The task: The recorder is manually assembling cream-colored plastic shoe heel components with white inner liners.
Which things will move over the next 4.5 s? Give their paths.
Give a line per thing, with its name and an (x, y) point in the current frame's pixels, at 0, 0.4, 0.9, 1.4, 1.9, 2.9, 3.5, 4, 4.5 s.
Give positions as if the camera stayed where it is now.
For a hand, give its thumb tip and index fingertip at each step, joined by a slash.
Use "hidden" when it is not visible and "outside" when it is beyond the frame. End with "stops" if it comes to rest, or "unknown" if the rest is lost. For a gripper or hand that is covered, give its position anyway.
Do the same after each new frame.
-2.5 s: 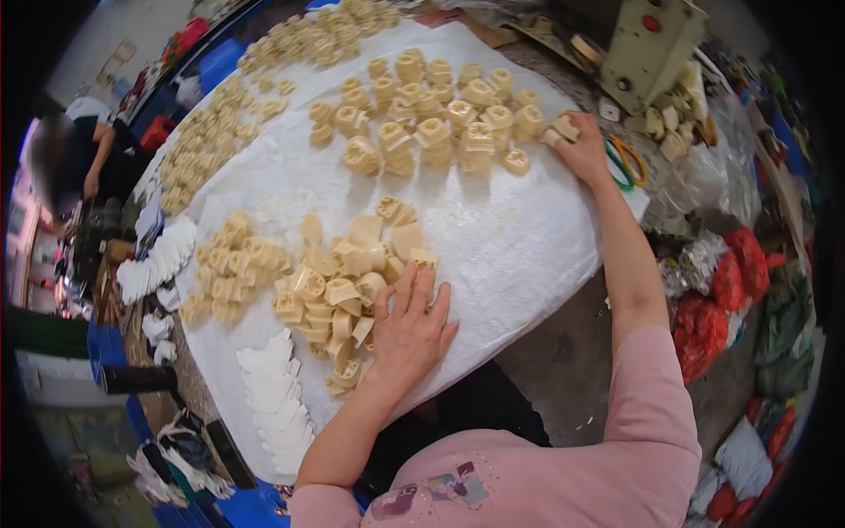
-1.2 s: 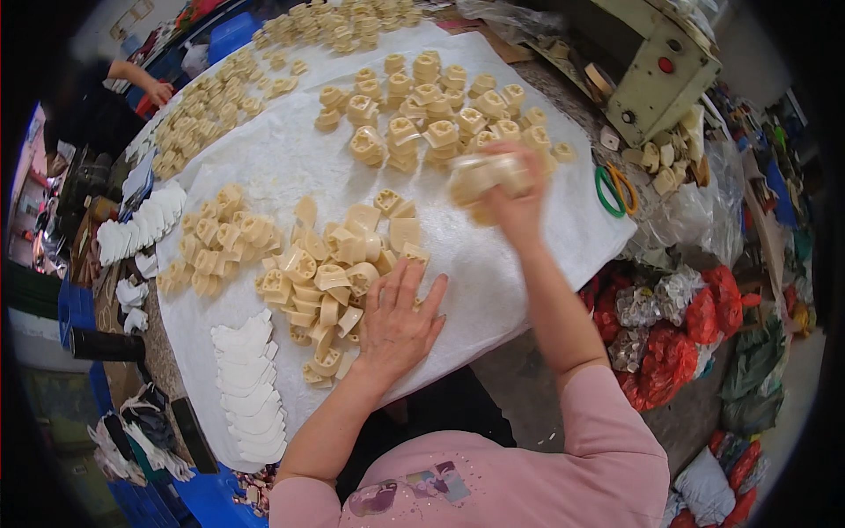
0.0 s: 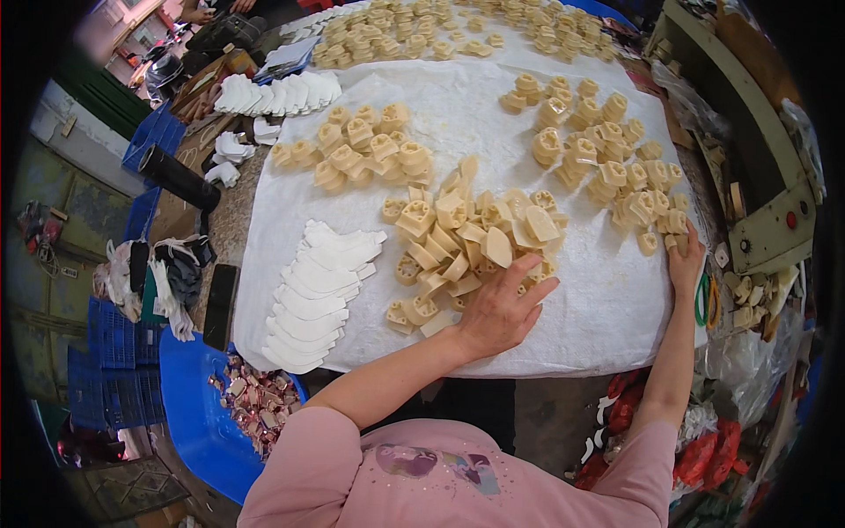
stack of cream plastic heels: (675, 230) (676, 218) (604, 216) (553, 223) (530, 233) hidden hidden hidden hidden
stack of cream plastic heels: hidden hidden hidden hidden hidden (678, 226) (672, 223) (690, 230) (632, 241)
left hand: (532, 307)/(553, 281) (534, 307)/(549, 288) (515, 280)/(508, 228) (533, 261)/(537, 203) (530, 269)/(526, 218) (452, 339)/(473, 306) (467, 309)/(472, 272) (465, 308)/(477, 276) (453, 303)/(438, 254)
right hand: (673, 244)/(684, 219) (683, 232)/(689, 216) (591, 210)/(608, 185) (555, 227)/(553, 177) (565, 206)/(556, 168) (553, 293)/(566, 261) (663, 238)/(694, 210) (686, 234)/(706, 228) (613, 250)/(651, 224)

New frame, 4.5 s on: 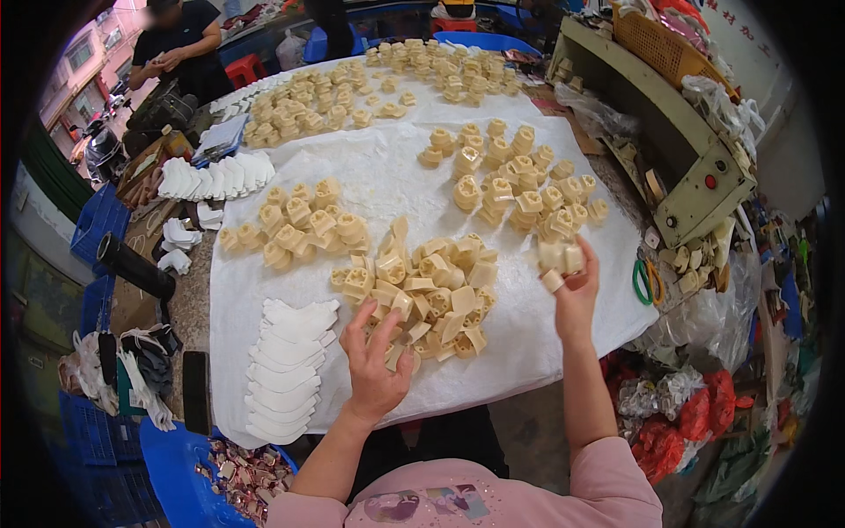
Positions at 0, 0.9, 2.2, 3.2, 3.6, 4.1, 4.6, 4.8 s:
stack of cream plastic heels: (561, 256) (411, 260) hidden hidden hidden hidden hidden hidden
stack of cream plastic heels: (598, 210) (598, 210) (598, 210) (604, 210) (631, 235) (435, 372) (409, 389) (415, 387)
left hand: (414, 349)/(392, 309) (400, 267)/(394, 238) (420, 296)/(378, 243) (411, 303)/(386, 253) (402, 294)/(377, 239) (438, 395)/(435, 355) (412, 402)/(409, 370) (398, 396)/(397, 366)
right hand: (546, 269)/(576, 236) (453, 274)/(440, 232) (570, 257)/(589, 230) (599, 224)/(609, 193) (619, 234)/(641, 230) (433, 393)/(458, 341) (423, 394)/(423, 361) (430, 391)/(431, 358)

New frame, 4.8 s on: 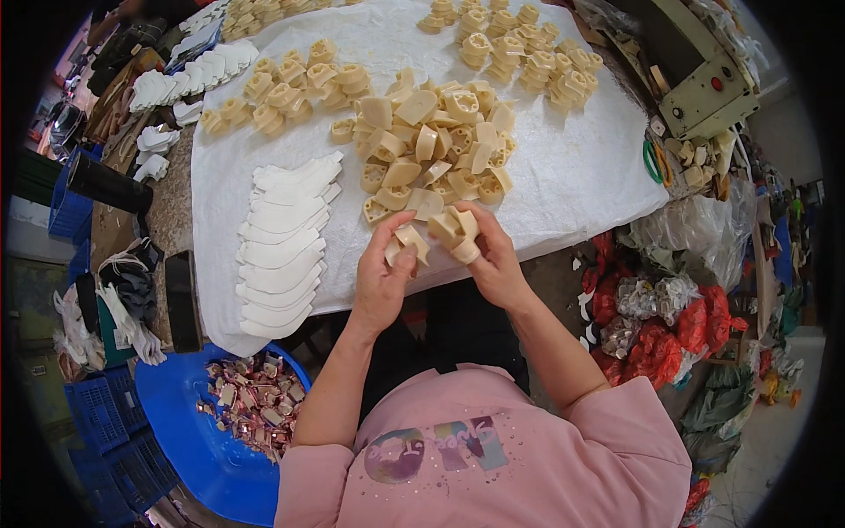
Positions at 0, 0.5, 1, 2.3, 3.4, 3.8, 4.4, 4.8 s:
stack of cream plastic heels: (440, 232) (424, 220) (421, 218) hidden hidden hidden hidden hidden
fanned stack of white liners: (284, 244) (284, 244) (284, 244) (284, 244) (300, 272) stops
left hand: (416, 252)/(412, 219) (425, 246)/(416, 211) (410, 243)/(398, 206) (371, 292)/(350, 254) (301, 354)/(303, 332) (299, 340)/(282, 315) (300, 294)/(287, 273) (302, 292)/(289, 273)
right hand: (453, 244)/(450, 204) (462, 239)/(454, 206) (474, 239)/(456, 210) (496, 217)/(490, 183) (379, 278)/(355, 266) (341, 212)/(318, 203) (293, 233)/(280, 232) (292, 238)/(276, 233)

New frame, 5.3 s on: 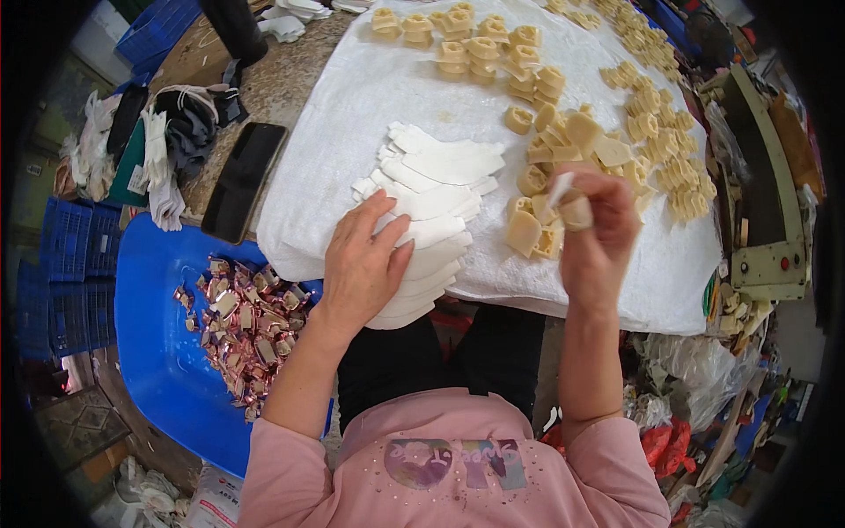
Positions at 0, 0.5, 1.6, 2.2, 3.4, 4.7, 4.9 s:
curved white liner with pink metallic face: (560, 189) (482, 293) (489, 275) (488, 298) (502, 312) (493, 284) (517, 297)
cream plastic heel: hidden (591, 271) (565, 278) (532, 331) (520, 316) (489, 298) (509, 315)
left hand: (400, 245)/(404, 221) (500, 310)/(508, 283) (474, 275)/(494, 265) (488, 303)/(509, 286) (492, 318)/(495, 304) (466, 312)/(475, 309) (484, 326)/(496, 326)
right hand: (553, 201)/(565, 183) (511, 299)/(519, 282) (567, 292)/(566, 266) (520, 327)/(550, 323) (509, 337)/(518, 336) (517, 355)/(536, 340) (524, 344)/(528, 325)

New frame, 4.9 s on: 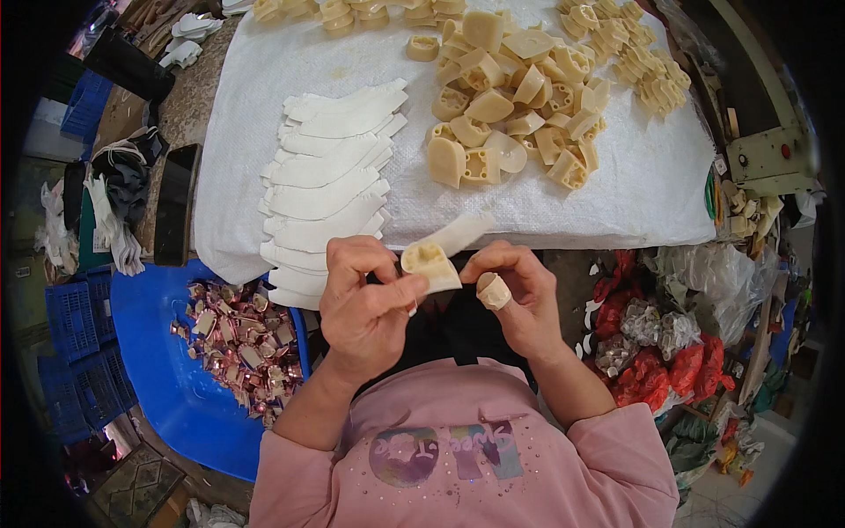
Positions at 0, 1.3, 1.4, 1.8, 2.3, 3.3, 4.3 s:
curved white liner with pink metallic face: (446, 240) (457, 291) (455, 289) (441, 260) (459, 275) (451, 270) (430, 262)
cream plastic heel: (429, 265) (459, 292) (458, 289) (457, 276) (469, 286) (452, 291) (436, 276)
left hand: (419, 284)/(421, 282) (448, 300)/(443, 300) (446, 295)/(441, 293) (444, 271)/(433, 260) (460, 277)/(448, 270) (426, 280)/(432, 214) (420, 266)/(417, 215)
right hand: (473, 294)/(475, 270) (460, 285)/(439, 253) (452, 274)/(433, 246) (469, 267)/(456, 248) (464, 268)/(474, 261) (457, 271)/(440, 250) (451, 283)/(430, 244)

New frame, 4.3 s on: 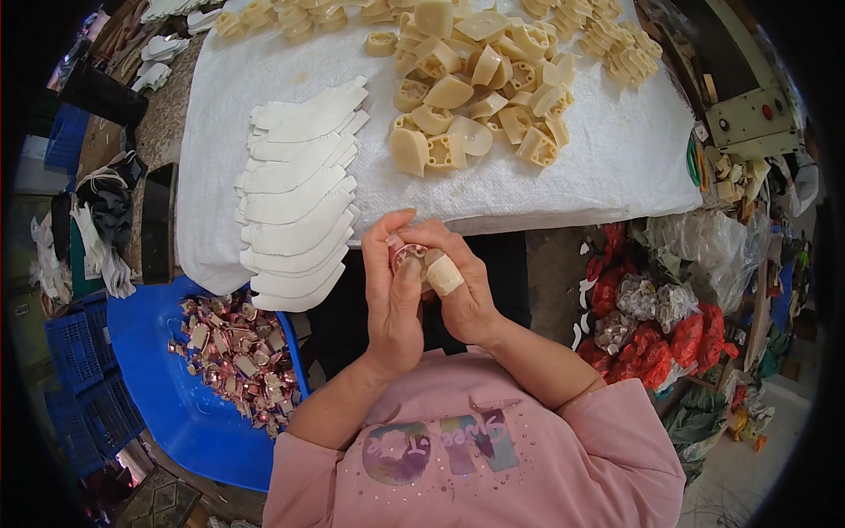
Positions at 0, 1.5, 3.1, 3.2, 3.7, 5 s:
curved white liner with pink metallic face: (404, 251) (423, 283) (222, 326) (206, 358) hidden hidden
cream plastic heel: (411, 264) (425, 275) (221, 330) (206, 358) hidden hidden
left hand: (394, 256)/(389, 206) (434, 280)/(414, 238) (242, 318)/(210, 311) (216, 352)/(188, 351) (298, 236)/(296, 211) (303, 228)/(287, 208)
right hand: (426, 270)/(401, 233) (437, 248)/(423, 238) (387, 222)/(361, 197) (374, 212)/(344, 189) (328, 156)/(314, 151) (291, 165)/(270, 164)

